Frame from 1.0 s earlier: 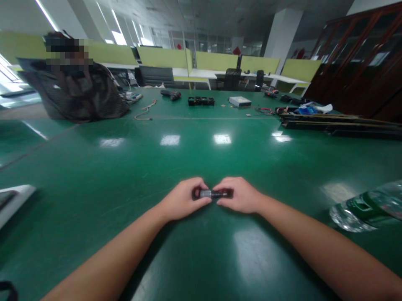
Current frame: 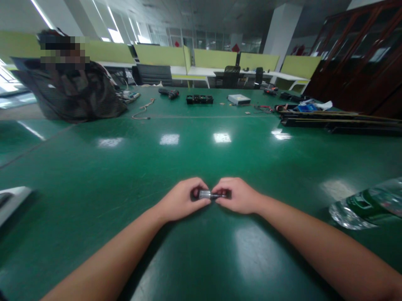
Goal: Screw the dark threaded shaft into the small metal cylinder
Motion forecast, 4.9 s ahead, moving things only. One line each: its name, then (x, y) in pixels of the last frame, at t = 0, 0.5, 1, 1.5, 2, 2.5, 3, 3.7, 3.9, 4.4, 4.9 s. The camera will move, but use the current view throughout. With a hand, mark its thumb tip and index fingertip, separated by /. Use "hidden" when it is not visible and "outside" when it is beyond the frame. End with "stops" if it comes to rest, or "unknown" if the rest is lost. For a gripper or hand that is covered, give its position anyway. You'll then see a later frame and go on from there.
right hand: (218, 201)/(212, 197) (216, 202)/(211, 197) (216, 201)/(212, 197) (218, 200)/(214, 197) (218, 201)/(217, 198) (223, 200)/(222, 197) (233, 193)/(231, 193) (220, 203)/(213, 195) (221, 200)/(211, 190) (219, 198)/(214, 196) (216, 200)/(211, 196)

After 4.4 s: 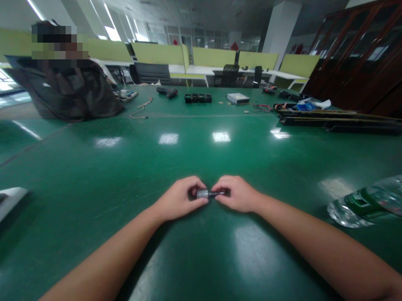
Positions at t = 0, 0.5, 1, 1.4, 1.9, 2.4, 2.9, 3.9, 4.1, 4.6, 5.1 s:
right hand: (218, 198)/(212, 195) (214, 200)/(209, 195) (215, 198)/(211, 196) (217, 198)/(212, 196) (218, 198)/(216, 196) (221, 197)/(220, 195) (231, 192)/(230, 191) (219, 200)/(211, 191) (216, 200)/(214, 196) stops

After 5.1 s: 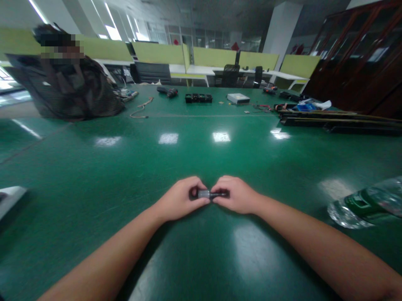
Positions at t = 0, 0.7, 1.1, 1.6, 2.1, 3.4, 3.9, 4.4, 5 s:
right hand: (215, 201)/(212, 197) (217, 200)/(213, 198) (218, 200)/(215, 199) (221, 198)/(217, 197) (224, 197)/(221, 196) (219, 201)/(211, 191) (215, 201)/(210, 197) stops

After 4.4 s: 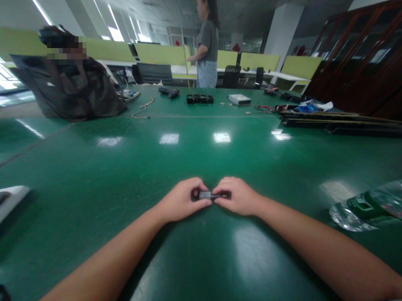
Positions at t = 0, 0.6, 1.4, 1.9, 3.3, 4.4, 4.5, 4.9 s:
right hand: (216, 201)/(212, 198) (218, 202)/(214, 199) (218, 202)/(215, 199) (218, 204)/(215, 199) (226, 198)/(225, 196) (223, 201)/(212, 189) (222, 202)/(213, 191) (219, 203)/(214, 195)

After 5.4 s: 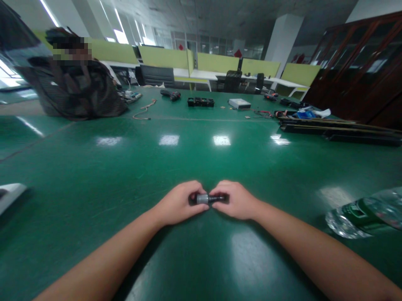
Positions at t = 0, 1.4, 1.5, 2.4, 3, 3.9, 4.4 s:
right hand: (214, 206)/(210, 199) (216, 208)/(213, 202) (216, 207)/(213, 203) (221, 202)/(218, 200) (222, 201)/(220, 199) (228, 200)/(225, 199) (230, 198)/(228, 199)

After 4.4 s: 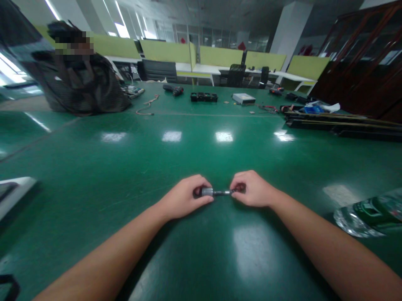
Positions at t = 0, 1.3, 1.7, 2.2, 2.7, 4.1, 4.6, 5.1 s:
right hand: (235, 194)/(232, 195) (226, 198)/(221, 193) (224, 200)/(216, 187) (219, 198)/(216, 194) (219, 200)/(216, 195) (222, 198)/(219, 196) (222, 199)/(219, 196) (226, 197)/(223, 195)

